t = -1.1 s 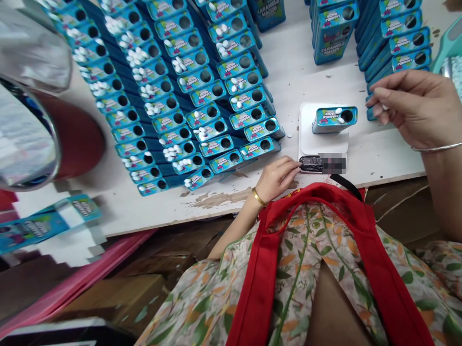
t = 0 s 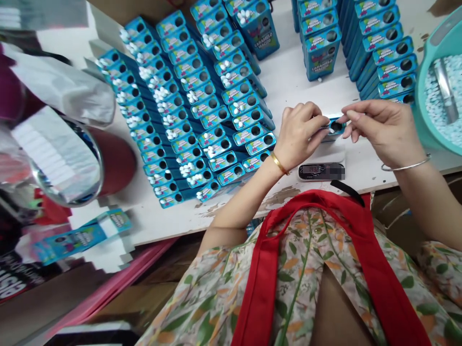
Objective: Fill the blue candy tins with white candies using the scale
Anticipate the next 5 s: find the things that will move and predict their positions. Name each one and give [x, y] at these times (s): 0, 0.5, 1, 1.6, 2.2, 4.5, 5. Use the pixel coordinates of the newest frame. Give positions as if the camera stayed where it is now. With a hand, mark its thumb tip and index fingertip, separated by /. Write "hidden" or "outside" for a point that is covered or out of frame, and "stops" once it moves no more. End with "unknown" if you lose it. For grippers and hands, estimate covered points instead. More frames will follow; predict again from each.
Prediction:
left hand: [330, 130]/[327, 126] [317, 95]/[318, 96] [323, 92]/[315, 96] [292, 132]/[293, 134] [294, 142]/[294, 149] [296, 182]/[298, 182] [293, 182]/[294, 183]
right hand: [343, 113]/[343, 115] [370, 135]/[371, 138] [366, 146]/[367, 149] [366, 146]/[365, 149] [356, 146]/[360, 145] [412, 124]/[418, 107] [450, 111]/[451, 109]

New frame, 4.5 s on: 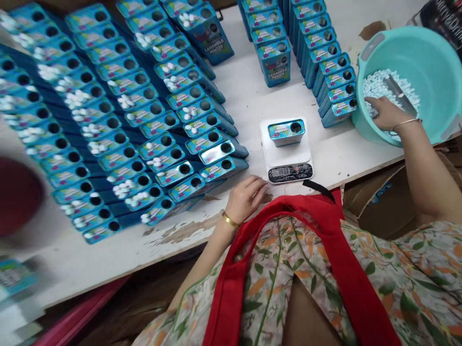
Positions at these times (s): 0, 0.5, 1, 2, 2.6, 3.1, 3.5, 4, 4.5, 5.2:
blue candy tin: [287, 132] [287, 132] [287, 132] [287, 132] [287, 132] [287, 132] [287, 132] [287, 132] [282, 71] [279, 72]
blue candy tin: [207, 35] [207, 35] [207, 35] [207, 35] [207, 35] [207, 35] [207, 35] [207, 35] [207, 35] [237, 68]
left hand: [266, 187]/[269, 187] [263, 187]/[265, 189] [262, 188]/[264, 190] [261, 187]/[263, 189] [260, 186]/[262, 189] [261, 185]/[262, 188] [263, 180]/[265, 181] [286, 149]/[279, 127] [285, 72]/[278, 55] [243, 65]/[241, 65]
right hand: [365, 124]/[367, 109] [389, 112]/[390, 111] [303, 124]/[300, 120] [313, 128]/[313, 124] [299, 125]/[288, 124] [326, 136]/[332, 134] [321, 138]/[329, 142] [325, 126]/[325, 123] [330, 149]/[330, 150] [330, 146]/[331, 147]

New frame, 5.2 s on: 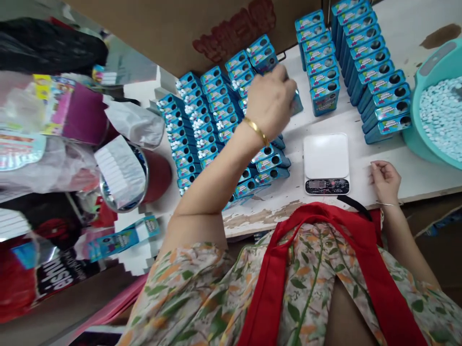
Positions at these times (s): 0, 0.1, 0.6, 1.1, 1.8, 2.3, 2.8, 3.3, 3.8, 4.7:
blue candy tin: [292, 100] [317, 135] [316, 168] stops
white digital scale: [326, 164] [326, 164] [326, 164] [327, 166] [319, 182] [318, 178] stops
left hand: [298, 98]/[296, 97] [318, 132]/[318, 133] [306, 169]/[311, 159] [305, 185]/[311, 188] [322, 195]/[311, 164] [325, 189]/[327, 167] [322, 191]/[325, 171] [285, 198]/[286, 184] [291, 209]/[289, 198] [291, 208]/[291, 199]
right hand: [371, 165]/[372, 165] [371, 164]/[372, 164] [368, 161]/[364, 164] [348, 164]/[352, 175] [338, 182]/[340, 187] [375, 167]/[370, 163] unknown

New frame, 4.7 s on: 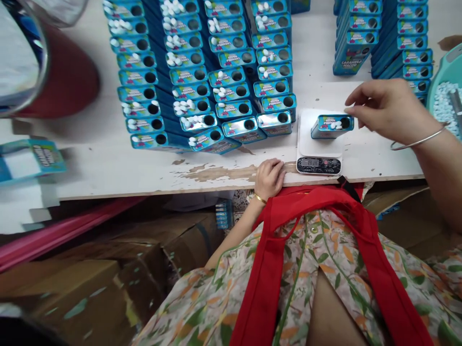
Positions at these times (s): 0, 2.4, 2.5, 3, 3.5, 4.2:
right hand: [344, 112]/[345, 111] [435, 124]/[436, 121] [446, 120]/[452, 115] [345, 117]/[345, 109] [347, 122]/[336, 116] [346, 113]/[333, 108]

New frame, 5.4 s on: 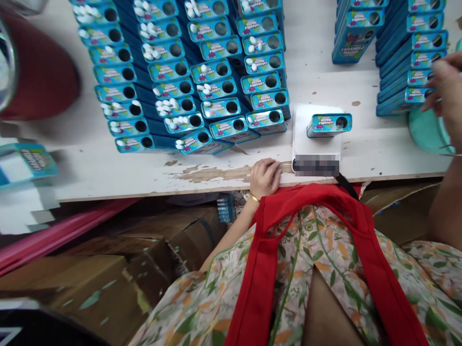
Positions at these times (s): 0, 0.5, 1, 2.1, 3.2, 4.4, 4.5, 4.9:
blue candy tin: [329, 125] [329, 125] [329, 125] [329, 125] [357, 90] [364, 53] stops
blue candy tin: outside outside outside outside outside [327, 58] [326, 106] [339, 121]
left hand: [279, 172]/[280, 163] [279, 171]/[280, 163] [279, 171]/[280, 163] [279, 171]/[280, 163] [346, 97]/[356, 78] [325, 60]/[321, 54] [328, 102]/[330, 97] [341, 124]/[338, 110]

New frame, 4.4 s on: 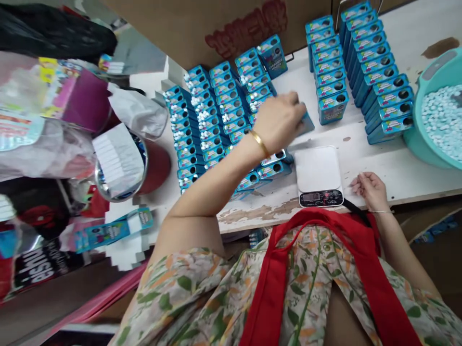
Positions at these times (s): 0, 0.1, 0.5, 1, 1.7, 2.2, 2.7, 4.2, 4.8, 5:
blue candy tin: [305, 119] [312, 152] [322, 164] stops
left hand: [303, 121]/[300, 118] [312, 148]/[313, 144] [323, 165]/[320, 154] [285, 202]/[286, 201] [285, 203]/[285, 202] [285, 203]/[285, 202] [286, 202]/[286, 202] [287, 201]/[288, 201] [290, 203]/[289, 199] [304, 196]/[298, 181]
right hand: [359, 173]/[360, 178] [358, 174]/[360, 178] [357, 174]/[360, 178] [352, 166]/[358, 172] [435, 100]/[444, 97] [416, 105]/[420, 106] [461, 120]/outside [344, 158]/[343, 152] [329, 151]/[337, 149] [349, 150]/[351, 152]

